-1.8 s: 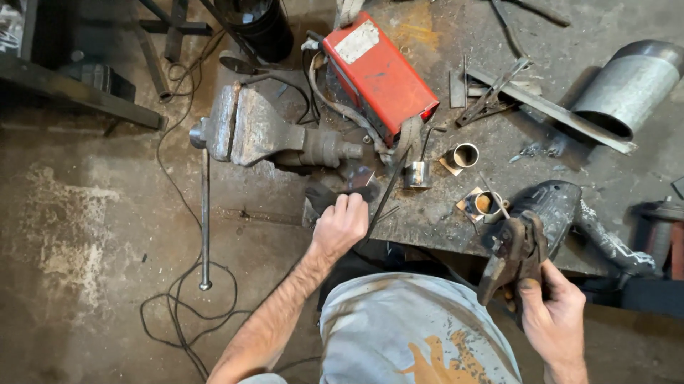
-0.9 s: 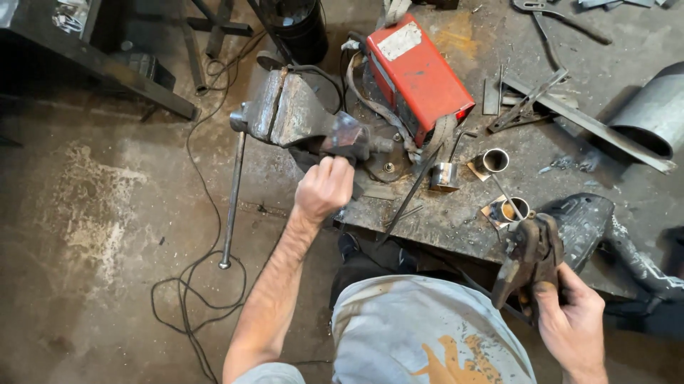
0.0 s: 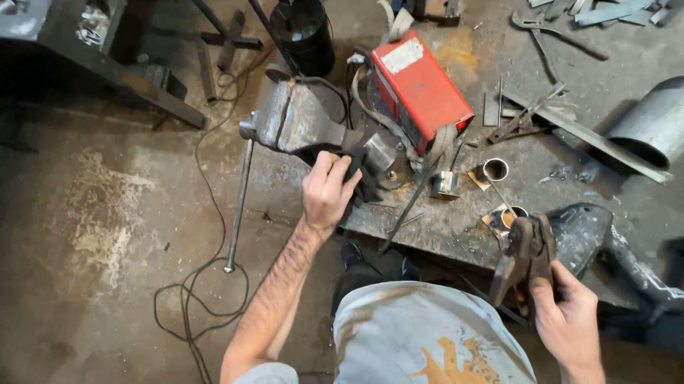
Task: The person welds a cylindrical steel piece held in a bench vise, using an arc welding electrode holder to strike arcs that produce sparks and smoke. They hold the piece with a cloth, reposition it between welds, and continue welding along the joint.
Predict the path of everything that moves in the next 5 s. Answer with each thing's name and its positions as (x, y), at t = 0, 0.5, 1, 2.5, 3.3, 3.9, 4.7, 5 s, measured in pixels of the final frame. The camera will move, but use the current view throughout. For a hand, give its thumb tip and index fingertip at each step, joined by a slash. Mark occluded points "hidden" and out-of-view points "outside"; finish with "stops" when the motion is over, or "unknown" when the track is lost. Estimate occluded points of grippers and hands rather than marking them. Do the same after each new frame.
welding electrode holder: (528, 263) (537, 265) (535, 267) (524, 324) (467, 299) (501, 295) (506, 286) (504, 294)
black cloth: (358, 176) (354, 166) (357, 178) (357, 272) (308, 258) (345, 216) (339, 224) (332, 211)
short steel tube on plate: (375, 153) (356, 131) (374, 149) (380, 232) (331, 223) (356, 205) (355, 204) (342, 206)
left hand: (358, 173)/(347, 159) (352, 161)/(349, 153) (353, 164)/(341, 157) (353, 230)/(353, 228) (303, 223)/(307, 223) (353, 192)/(339, 186) (340, 218)/(330, 203) (328, 203)/(322, 199)
right hand: (535, 284)/(528, 274) (544, 281)/(534, 275) (542, 279)/(534, 268) (557, 327)/(505, 321) (496, 293)/(454, 296) (535, 290)/(490, 287) (533, 281)/(490, 277) (534, 282)/(490, 279)

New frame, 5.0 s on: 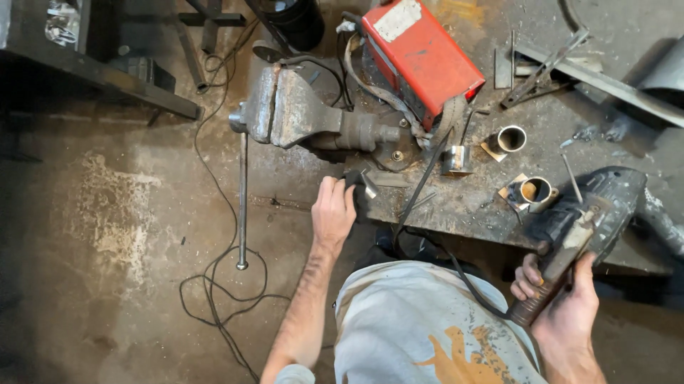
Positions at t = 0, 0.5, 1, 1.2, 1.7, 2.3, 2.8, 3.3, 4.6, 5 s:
welding electrode holder: (558, 267) (568, 244) (577, 244) (571, 236) (516, 223) (417, 200) (352, 169) (325, 150) (315, 124) (309, 125)
black cloth: (356, 194) (244, 121) (254, 113) (251, 110) (254, 108) (246, 109) (250, 118) stops
short steel tube on plate: (367, 188) (272, 109) (291, 108) (286, 111) (285, 111) (279, 105) stops
left hand: (351, 186)/(344, 182) (234, 84)/(216, 80) (257, 79)/(240, 77) (259, 76)/(245, 69) (259, 74)/(256, 76) (242, 84)/(233, 66) (241, 109)/(239, 79) (241, 111)/(238, 83) (246, 109)/(242, 82) (247, 110)/(242, 82)
right hand: (593, 252)/(539, 252) (598, 235)/(546, 242) (603, 234)/(550, 239) (598, 228)/(547, 233) (541, 218)/(496, 222) (429, 197)/(412, 214) (357, 175)/(364, 164) (332, 155)/(351, 145) (327, 129)/(353, 113) (321, 131)/(346, 115)

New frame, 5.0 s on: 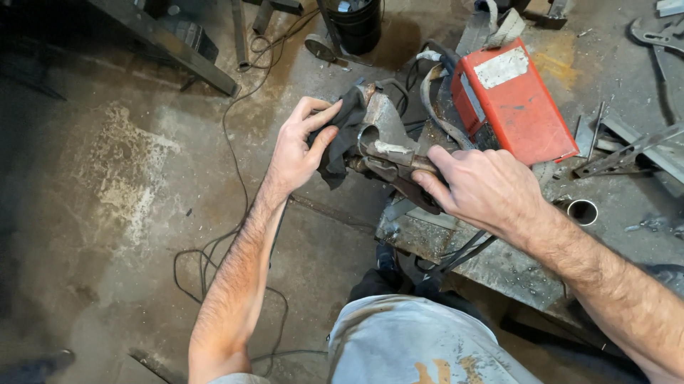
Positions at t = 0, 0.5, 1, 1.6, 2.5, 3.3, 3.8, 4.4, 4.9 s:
welding electrode holder: (404, 169) (400, 169) (402, 171) (402, 173) (404, 174) (469, 204) (472, 240) (468, 250) (489, 273)
short steel tube on plate: (368, 140) (366, 142) (364, 143) (362, 146) (359, 146) (368, 144) (375, 146) (383, 145) (382, 143)
right hand: (418, 180)/(446, 168) (413, 178)/(439, 165) (412, 178)/(437, 163) (412, 177)/(434, 157) (411, 175)/(428, 157) (482, 216)/(497, 198) (491, 255)/(493, 246) (486, 262)/(485, 252) (506, 281)/(506, 271)

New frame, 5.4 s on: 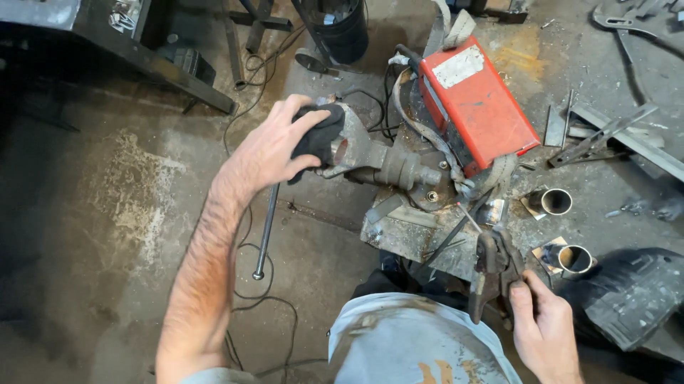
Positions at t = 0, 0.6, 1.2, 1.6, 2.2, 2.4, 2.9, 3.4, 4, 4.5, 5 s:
welding electrode holder: (498, 275) (522, 302) (549, 313) (570, 320) outside outside outside outside outside outside outside
black cloth: (318, 133) (304, 140) (300, 172) (360, 219) (470, 264) (498, 270) (496, 276) (492, 268) (522, 233) (502, 260) (527, 238)
short steel tube on plate: (338, 150) (328, 139) (320, 133) (356, 173) (473, 220) (508, 246) (550, 251) stops
left hand: (316, 166)/(326, 111) (314, 162)/(318, 113) (302, 164)/(319, 127) (326, 191)/(366, 171) (461, 234)/(472, 224) (502, 256)/(498, 235) (494, 268)/(485, 252) (485, 258)/(473, 246) (507, 234)/(522, 214) (478, 253)/(491, 232) (522, 243)/(500, 215)
right hand: (514, 285)/(511, 290) (539, 314)/(532, 312) (567, 334)/(550, 321) (590, 338)/(565, 331) outside outside outside outside outside outside outside

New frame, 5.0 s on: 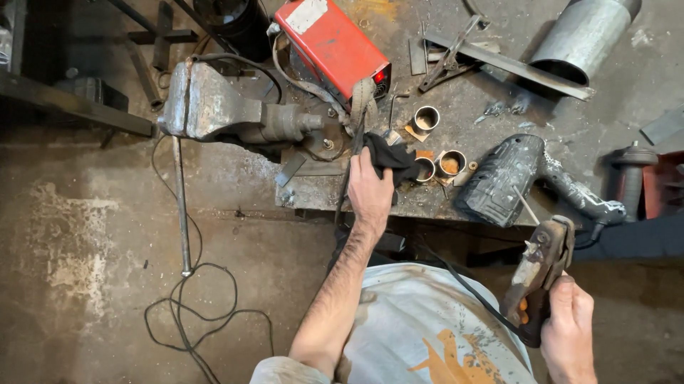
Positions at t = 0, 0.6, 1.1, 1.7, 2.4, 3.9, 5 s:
welding electrode holder: (539, 275) (543, 270) (546, 266) (547, 260) (438, 215) (214, 144) (203, 139)
black cloth: (391, 160) (388, 166) (391, 172) (378, 193) (172, 149) (162, 150) (167, 144)
short steel tube on plate: (392, 140) hidden hidden (381, 170) (193, 118) (197, 124) (201, 122)
left hand: (388, 166)/(365, 146) (375, 168)/(366, 151) (380, 175)/(363, 162) (363, 173)/(357, 166) (141, 125)/(137, 121) (144, 133)/(138, 127) (149, 133)/(149, 130)
right hand: (562, 276)/(529, 285) (568, 270)/(533, 276) (572, 264)/(535, 273) (571, 261)/(538, 266) (459, 216)/(443, 207) (225, 144)/(239, 134) (216, 143)/(226, 127)

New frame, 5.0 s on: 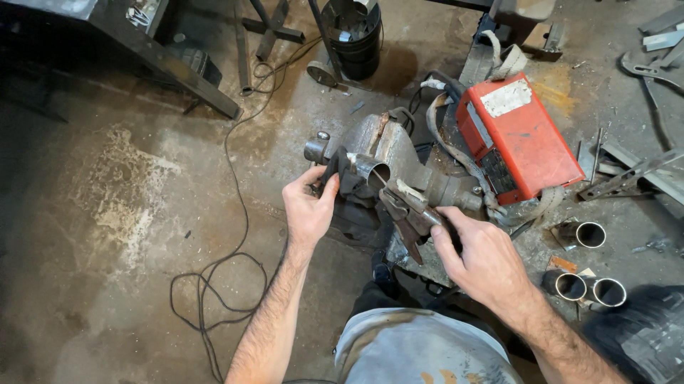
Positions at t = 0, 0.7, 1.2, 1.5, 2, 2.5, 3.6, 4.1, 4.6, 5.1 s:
welding electrode holder: (413, 215) (407, 215) (410, 213) (410, 211) (412, 211) (414, 214) (421, 219) (479, 238) (501, 260) (523, 272)
black cloth: (348, 192) (350, 197) (354, 196) (353, 202) (351, 201) (349, 203) (348, 206) (348, 202) (347, 192) (339, 204)
short steel tube on plate: (371, 172) (372, 173) (375, 174) (374, 175) (371, 177) (368, 180) (370, 184) (374, 179) (370, 178) (361, 188)
left hand: (337, 176)/(335, 171) (337, 178)/(336, 173) (339, 178)/(337, 173) (341, 181)/(337, 174) (339, 181)/(335, 173) (337, 183)/(334, 174) (339, 183)/(335, 175) (338, 180)/(335, 173) (336, 180)/(337, 175) (327, 187)/(326, 178)
right hand: (436, 230)/(440, 212) (430, 229)/(434, 211) (429, 226)/(437, 210) (428, 224)/(437, 208) (429, 221)/(437, 204) (430, 221)/(440, 202) (433, 216)/(443, 199) (503, 253)/(501, 238) (523, 283)/(520, 264) (546, 298)/(543, 275)

